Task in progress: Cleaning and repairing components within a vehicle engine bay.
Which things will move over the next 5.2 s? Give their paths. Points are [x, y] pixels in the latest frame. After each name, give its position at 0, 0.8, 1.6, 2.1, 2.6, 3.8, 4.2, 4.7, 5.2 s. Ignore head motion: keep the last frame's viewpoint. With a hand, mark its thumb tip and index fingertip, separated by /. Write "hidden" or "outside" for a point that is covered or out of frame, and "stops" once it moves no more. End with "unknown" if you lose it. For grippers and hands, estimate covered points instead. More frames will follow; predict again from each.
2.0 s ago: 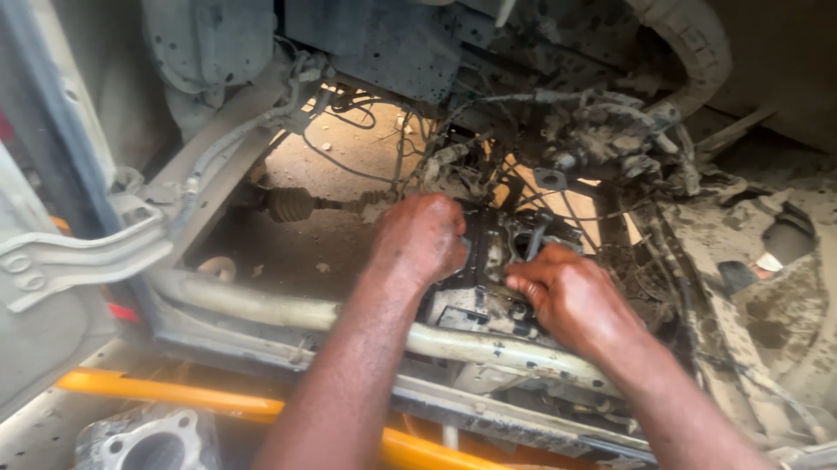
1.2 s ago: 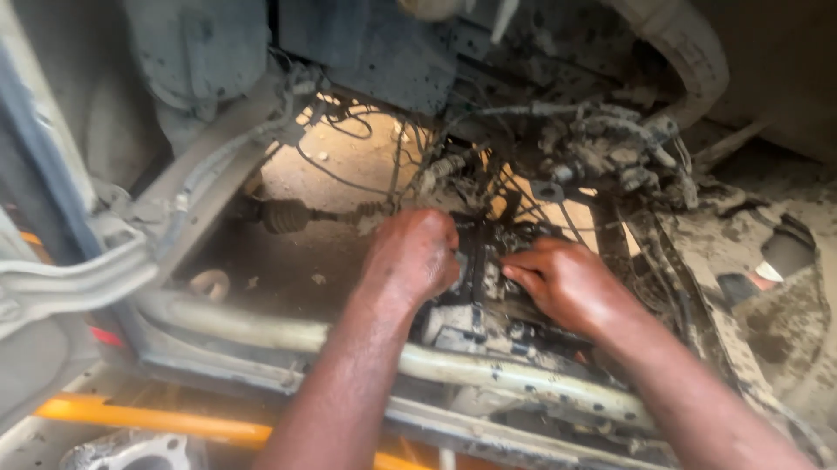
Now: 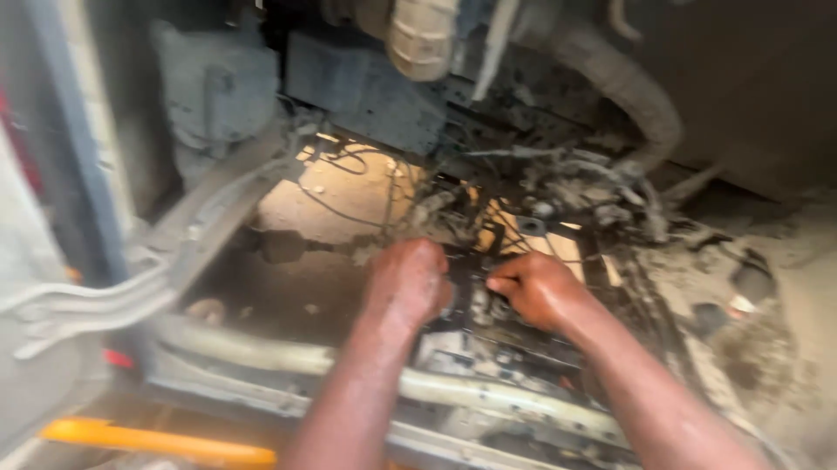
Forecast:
flat metal scraper blade: hidden hidden [517, 227] [557, 245] [602, 265] [585, 232] [577, 239] [589, 247] [595, 256]
left hand: [443, 286]/[445, 276] [429, 287]/[435, 285] [432, 285]/[436, 279] [434, 297]/[433, 281] [424, 291]/[427, 287] [420, 287]/[427, 287] [426, 294]/[429, 285] [425, 293]/[429, 284] [426, 287]/[436, 277]
right hand: [491, 283]/[492, 278] [493, 280]/[490, 277] [532, 247]/[514, 238] [504, 273]/[499, 275] [492, 280]/[484, 267] [485, 265]/[484, 261] [476, 266]/[477, 263] [476, 271]/[477, 270] [484, 274]/[484, 267]

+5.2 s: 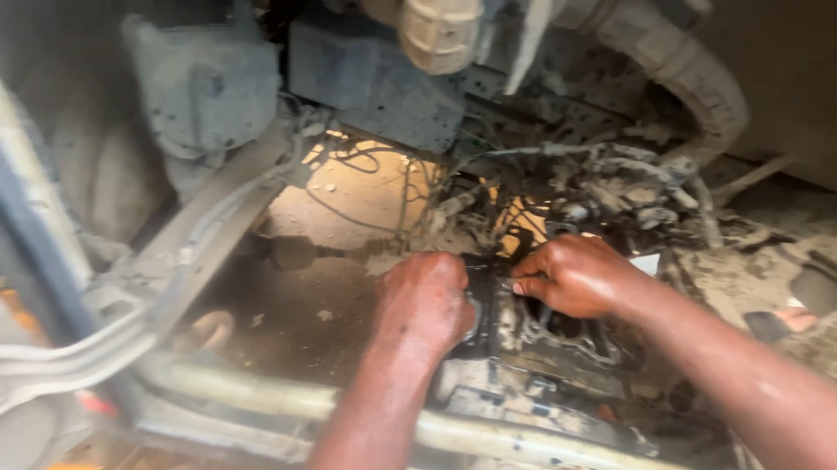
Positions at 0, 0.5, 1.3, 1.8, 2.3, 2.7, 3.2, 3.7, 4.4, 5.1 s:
flat metal scraper blade: [641, 265] [647, 266] [677, 285] [660, 299] [648, 323] [534, 300] [640, 261] [629, 239] [696, 384] [530, 350]
left hand: [446, 304]/[456, 292] [445, 302]/[454, 296] [450, 303]/[451, 293] [457, 310]/[451, 300] [457, 314]/[447, 302] [457, 319]/[445, 311] [456, 318]/[446, 311] [455, 317]/[445, 306] [454, 315]/[447, 307] [457, 316]/[459, 297]
right hand: [510, 285]/[509, 276] [516, 286]/[514, 278] [520, 283]/[523, 273] [510, 295]/[527, 293] [519, 336]/[530, 321] [539, 322]/[533, 309] [540, 313]/[531, 307] [532, 300]/[526, 289] [546, 339]/[540, 337] [548, 357]/[535, 340]

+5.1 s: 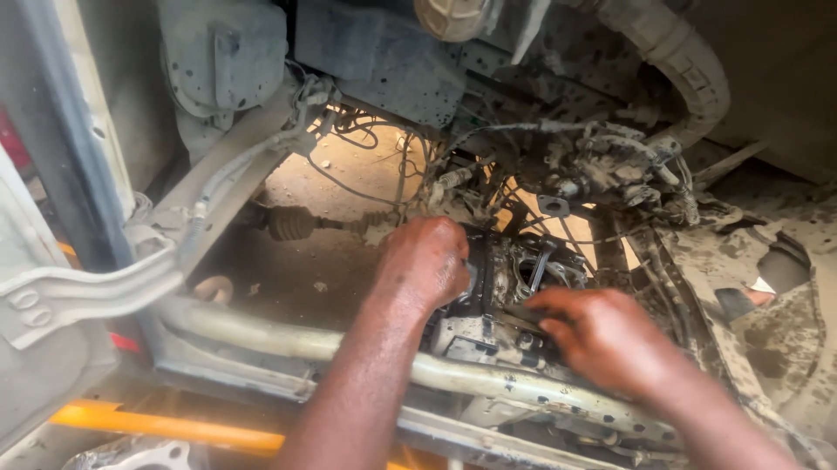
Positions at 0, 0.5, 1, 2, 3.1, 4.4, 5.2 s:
flat metal scraper blade: [526, 313] [679, 306] [569, 210] [553, 207] [538, 199] [559, 180] [521, 198]
left hand: [458, 281]/[461, 264] [457, 284]/[463, 266] [455, 284]/[455, 271] [454, 283]/[451, 275] [451, 283]/[443, 268] [452, 279]/[455, 262] [452, 283]/[455, 262]
right hand: [542, 320]/[531, 305] [646, 285]/[645, 247] [526, 252]/[524, 241] [518, 246]/[516, 241] [512, 241]/[509, 231] [523, 228]/[519, 220] [505, 241]/[505, 234]

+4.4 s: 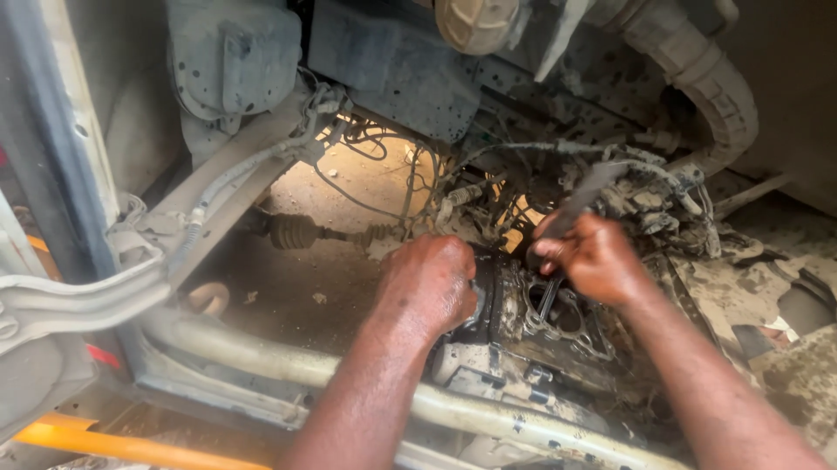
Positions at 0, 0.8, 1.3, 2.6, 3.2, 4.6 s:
flat metal scraper blade: [577, 205] [536, 221] [555, 236] [605, 249] [594, 245] [673, 346]
left hand: [461, 303]/[465, 285] [461, 307]/[466, 285] [461, 307]/[465, 289] [450, 292]/[469, 279] [446, 297]/[469, 285] [456, 298]/[479, 283]
right hand: [536, 252]/[533, 243] [518, 265]/[517, 257] [524, 282]/[532, 272] [538, 270]/[541, 270] [536, 276]/[538, 274] [591, 373]/[604, 373]

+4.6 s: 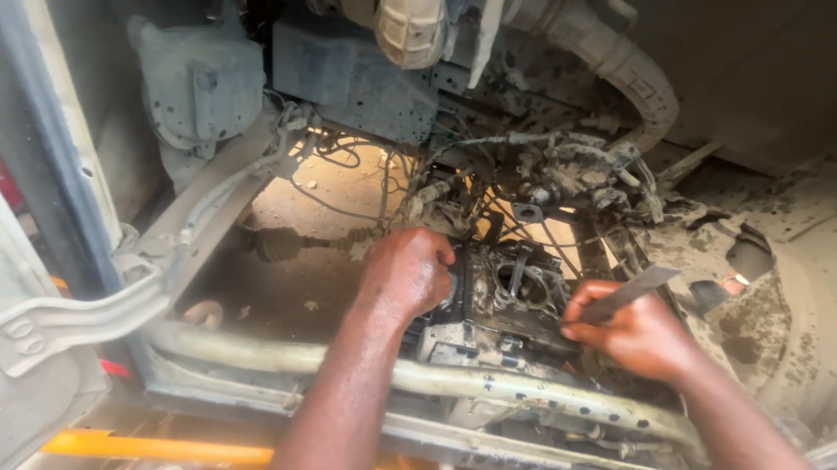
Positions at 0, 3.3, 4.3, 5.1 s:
flat metal scraper blade: [623, 296] [443, 199] [461, 191] [452, 189]
red-handled paintbrush: hidden [721, 349] [526, 217] [524, 214]
left hand: [430, 283]/[449, 267] [459, 235]/[459, 226] [458, 228]/[455, 220] [454, 222]/[455, 215]
right hand: [557, 332]/[569, 330] [697, 334]/[698, 321] [485, 224]/[497, 238] [488, 215]/[496, 226]

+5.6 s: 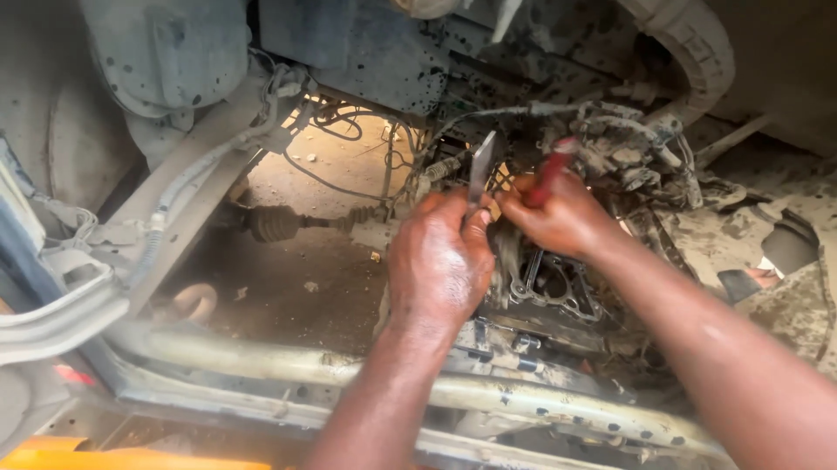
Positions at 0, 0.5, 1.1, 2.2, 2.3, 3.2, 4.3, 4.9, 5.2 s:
flat metal scraper blade: [480, 172] [474, 175] [472, 187] [467, 180] [468, 182] [480, 195] [490, 194] [483, 196] [466, 172]
red-handled paintbrush: [538, 193] [579, 171] [590, 202] [574, 191] [614, 203] [631, 383] [662, 357] [612, 351] [595, 322]
left hand: [476, 217]/[477, 212] [476, 216]/[476, 209] [482, 219]/[482, 209] [478, 218]/[479, 209] [478, 213]/[480, 205] [489, 227]/[492, 219] [503, 234]/[504, 225] [498, 238]/[504, 224] [489, 220]/[492, 197]
right hand: [505, 201]/[519, 219] [517, 184]/[522, 193] [525, 208]/[523, 209] [531, 191]/[538, 214] [544, 209]/[547, 228] [573, 369]/[543, 339] [646, 352]/[611, 337] [598, 333]/[574, 332] [531, 330]/[518, 308]

